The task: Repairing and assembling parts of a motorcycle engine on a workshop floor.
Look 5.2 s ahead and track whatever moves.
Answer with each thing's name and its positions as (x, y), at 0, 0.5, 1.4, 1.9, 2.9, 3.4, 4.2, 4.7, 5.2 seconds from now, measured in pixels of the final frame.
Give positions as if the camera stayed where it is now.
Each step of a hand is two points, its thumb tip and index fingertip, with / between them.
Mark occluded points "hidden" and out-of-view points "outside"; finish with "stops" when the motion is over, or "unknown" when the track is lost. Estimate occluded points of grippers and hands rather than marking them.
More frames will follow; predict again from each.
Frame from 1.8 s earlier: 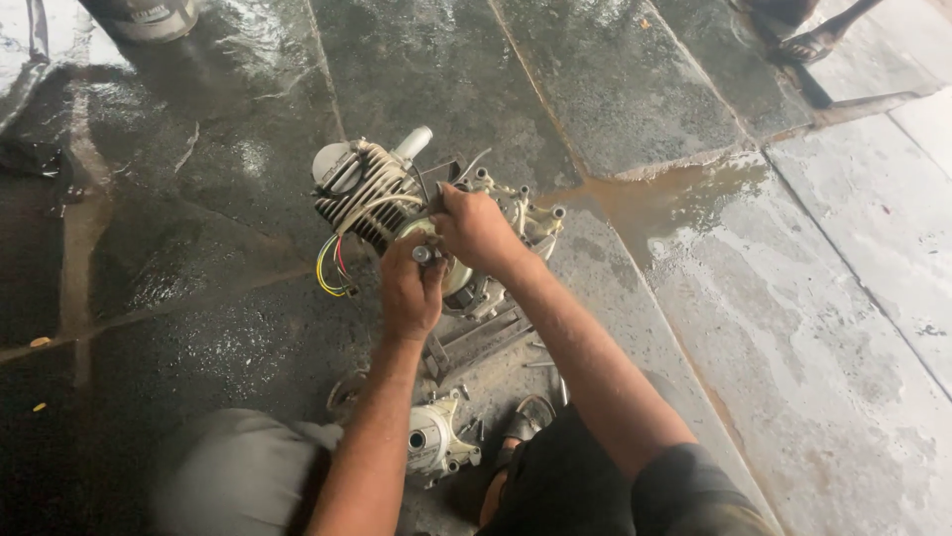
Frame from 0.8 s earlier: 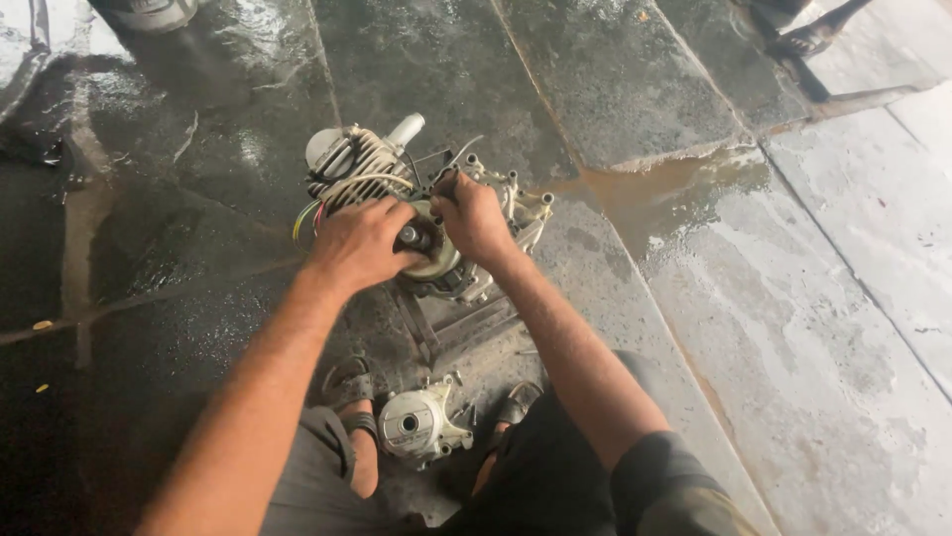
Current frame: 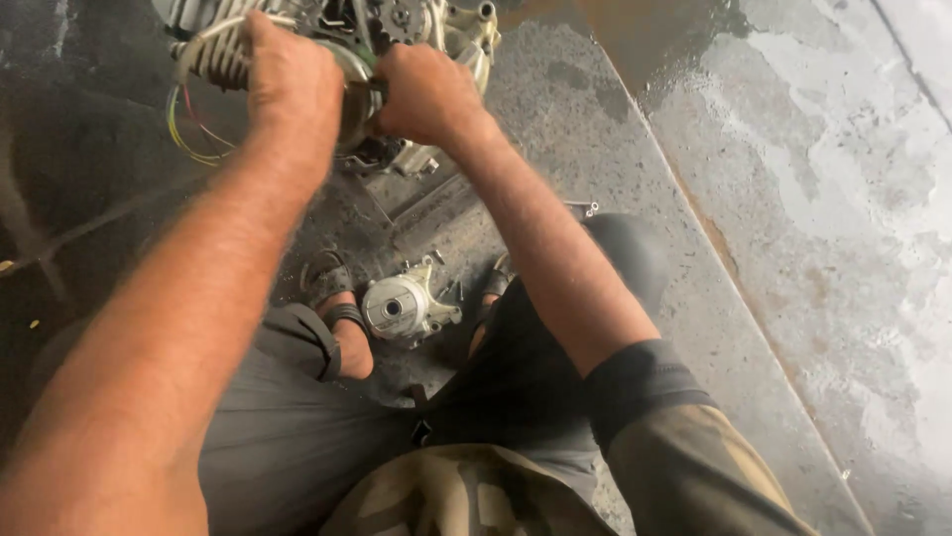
steel flywheel puller: hidden hidden (306, 129) (306, 129) (306, 129) (326, 166) (323, 166) (320, 160) (338, 165)
thin dark metal rod: (366, 83) (384, 111) (423, 172) (516, 225) (535, 250) stops
motorcycle engine with finned cylinder: (342, 52) (341, 63) (335, 71) (352, 128) (326, 111) (335, 118) (335, 109) (336, 116) (322, 110)
left hand: (295, 103)/(276, 72) (303, 128)/(269, 111) (394, 163)/(314, 53) (399, 159)/(317, 91) (405, 181)/(280, 112) (373, 175)/(313, 112) (386, 201)/(328, 126) (396, 215)/(315, 119) (364, 176)/(308, 128)
right hand: (377, 119)/(380, 85) (376, 110)/(383, 63) (432, 120)/(425, 127) (545, 232)/(548, 232) (590, 152)/(589, 153) (265, 161)/(302, 142) (270, 193)/(318, 182) (273, 135)/(307, 147) (311, 148)/(333, 175)

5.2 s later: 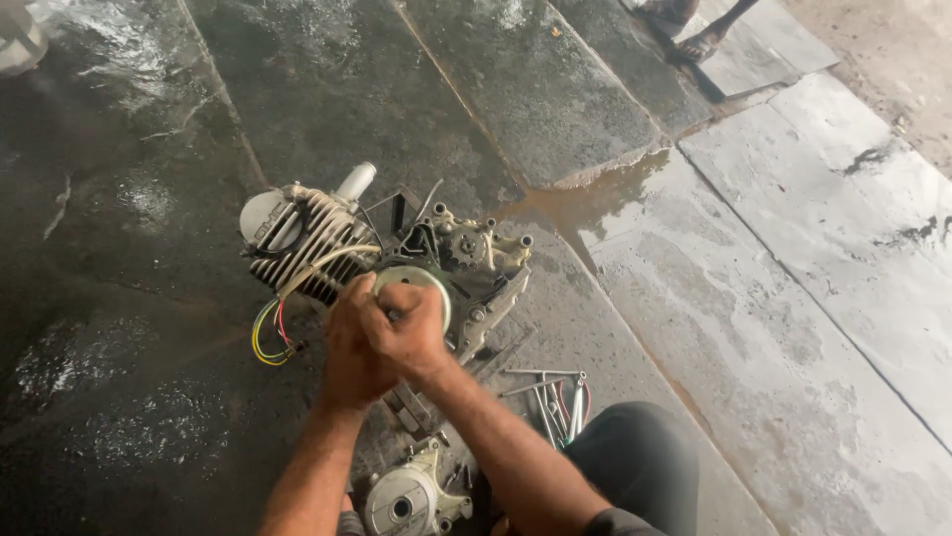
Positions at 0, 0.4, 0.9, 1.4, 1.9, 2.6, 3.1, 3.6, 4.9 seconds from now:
steel flywheel puller: (393, 314) (387, 314) (387, 309) (399, 313) (388, 312) (405, 298) hidden hidden (403, 293)
left hand: (419, 324)/(377, 283) (435, 345)/(384, 283) (420, 330)/(376, 278) (437, 346)/(382, 279) (430, 333)/(379, 276) (430, 346)/(374, 262) (427, 343)/(368, 259) stops
right hand: (372, 300)/(389, 323) (365, 307)/(367, 314) (346, 327)/(362, 323) (376, 281)/(388, 314) (375, 310)/(377, 313) (404, 273)/(422, 270) (410, 314)/(402, 308) (401, 312)/(386, 307) (383, 287)/(393, 278)

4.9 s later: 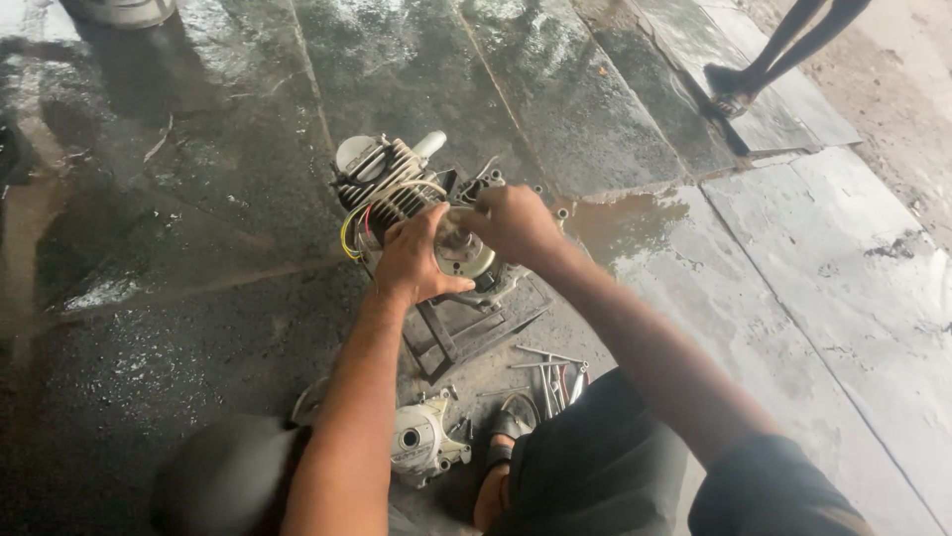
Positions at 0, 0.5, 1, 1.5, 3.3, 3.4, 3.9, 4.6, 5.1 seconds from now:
steel flywheel puller: (463, 238) (454, 235) (447, 232) (439, 228) (415, 264) (425, 262) (413, 257) hidden hidden
motorcycle engine with finned cylinder: (439, 219) (446, 220) (450, 208) (447, 209) (422, 226) (431, 224) (441, 220) (414, 225) (405, 222)
left hand: (467, 287)/(440, 203) (467, 292)/(442, 208) (471, 277)/(455, 227) (464, 278)/(444, 209) (405, 306)/(408, 282) (414, 279)/(420, 257) (453, 267)/(453, 218) (370, 259)/(369, 248) (324, 239)/(315, 250)
right hand: (455, 223)/(462, 220) (450, 252)/(449, 237) (442, 246)/(442, 226) (434, 252)/(424, 219) (407, 256)/(412, 267) (416, 270)/(423, 255) (459, 300)/(474, 225) (439, 311)/(456, 226) (413, 275)/(442, 212)

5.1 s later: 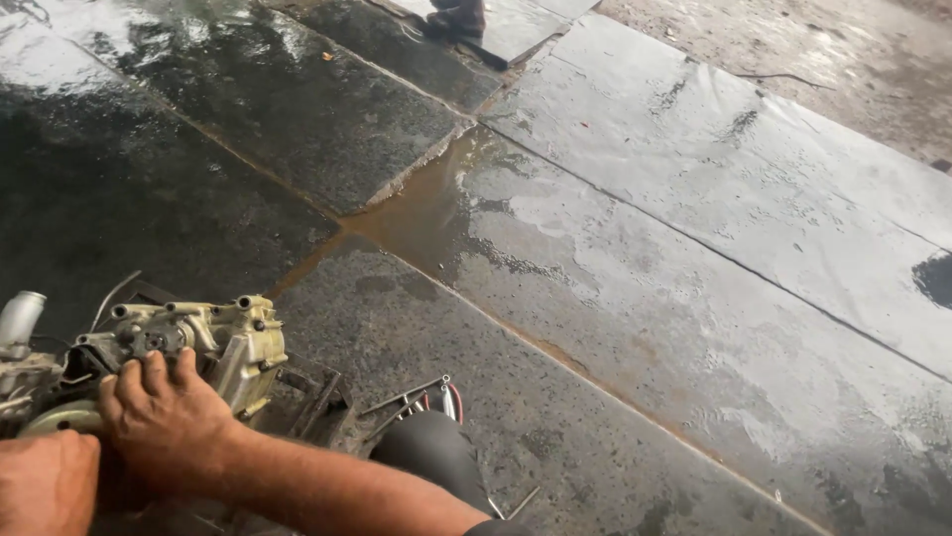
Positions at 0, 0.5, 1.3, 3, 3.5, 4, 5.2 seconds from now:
motorcycle engine with finned cylinder: (126, 387) (108, 396) (60, 438) hidden hidden (91, 411) (70, 441)
left hand: (58, 457)/(52, 479) (16, 484)/(14, 499) outside unknown
right hand: (113, 487)/(109, 381) (55, 503)/(70, 394) outside unknown

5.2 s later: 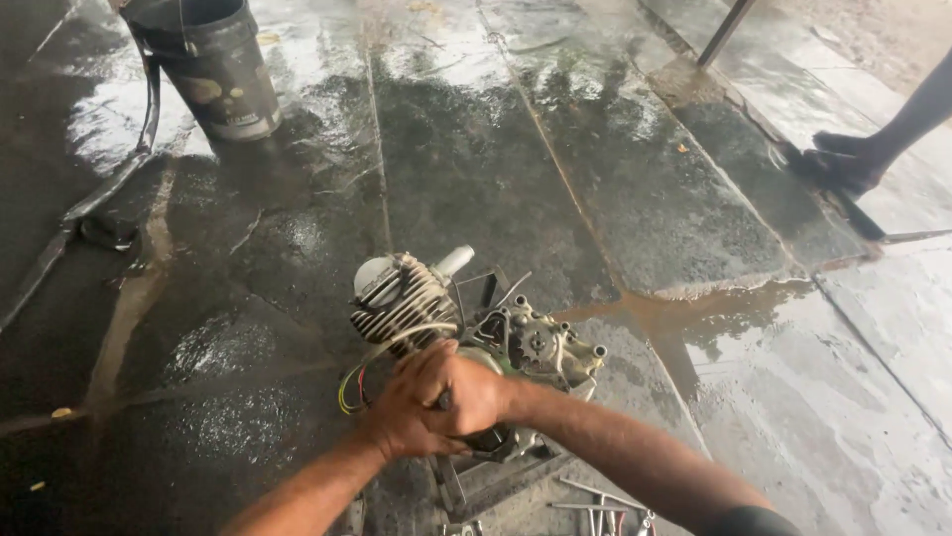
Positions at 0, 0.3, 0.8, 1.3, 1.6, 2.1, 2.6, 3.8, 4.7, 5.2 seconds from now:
steel flywheel puller: (442, 399) (448, 398) (443, 385) hidden hidden hidden (426, 370) (404, 341) (502, 323) (481, 370)
motorcycle engine with finned cylinder: (469, 350) (476, 349) (465, 342) (461, 345) (468, 339) (452, 335) (433, 325) (428, 307) (441, 325) (453, 326)
left hand: (464, 458)/(454, 356) (471, 441)/(462, 361) (462, 414)/(456, 356) (470, 428)/(457, 351) (469, 428)/(468, 378) (460, 398)/(438, 349) (442, 408)/(430, 330) (412, 402)/(420, 335) (441, 422)/(420, 318) (457, 411)/(441, 345)
right hand: (432, 422)/(444, 414) (431, 405)/(439, 404) (425, 376)/(434, 384) (424, 386)/(419, 372) (423, 381)/(422, 390) (435, 342)/(433, 360) (421, 383)/(415, 367) (402, 353)/(422, 329) (521, 312)/(518, 298) (504, 342)/(479, 335)

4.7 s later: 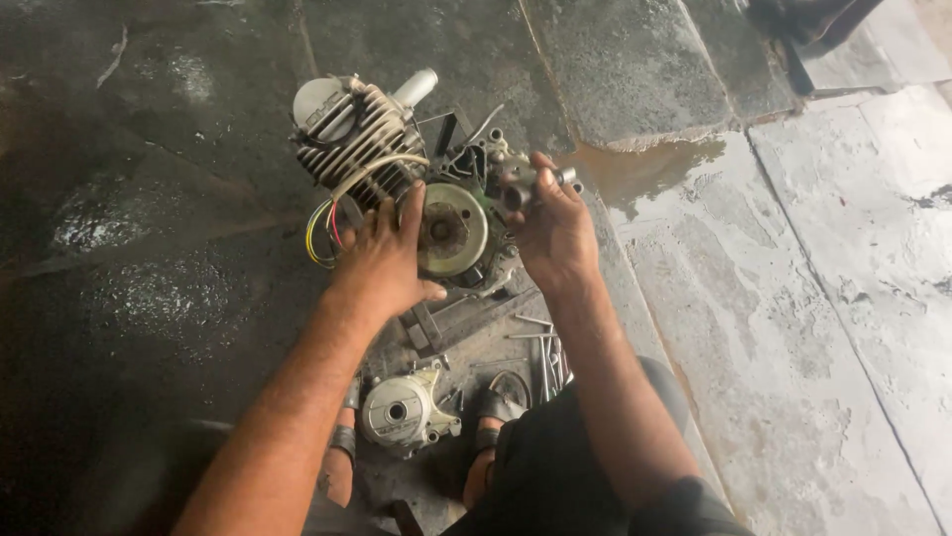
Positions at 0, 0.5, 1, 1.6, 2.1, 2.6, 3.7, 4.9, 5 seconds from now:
steel flywheel puller: (516, 186) (497, 239) (511, 223) (512, 222) (503, 224) (543, 210) hidden hidden hidden
left hand: (445, 296)/(415, 180) (492, 284)/(466, 211) (493, 256)/(485, 214) (484, 251)/(483, 214) (461, 243)/(464, 217) (463, 231)/(460, 217) (431, 259)/(432, 237) (430, 239)/(424, 219) (429, 229)/(427, 204)
right hand: (544, 173)/(533, 157) (526, 207)/(491, 201) (534, 220)/(524, 184) (515, 240)/(532, 181) (515, 237)/(529, 179) (545, 222)/(561, 169) outside (429, 477)/(387, 464) (423, 480)/(380, 468)

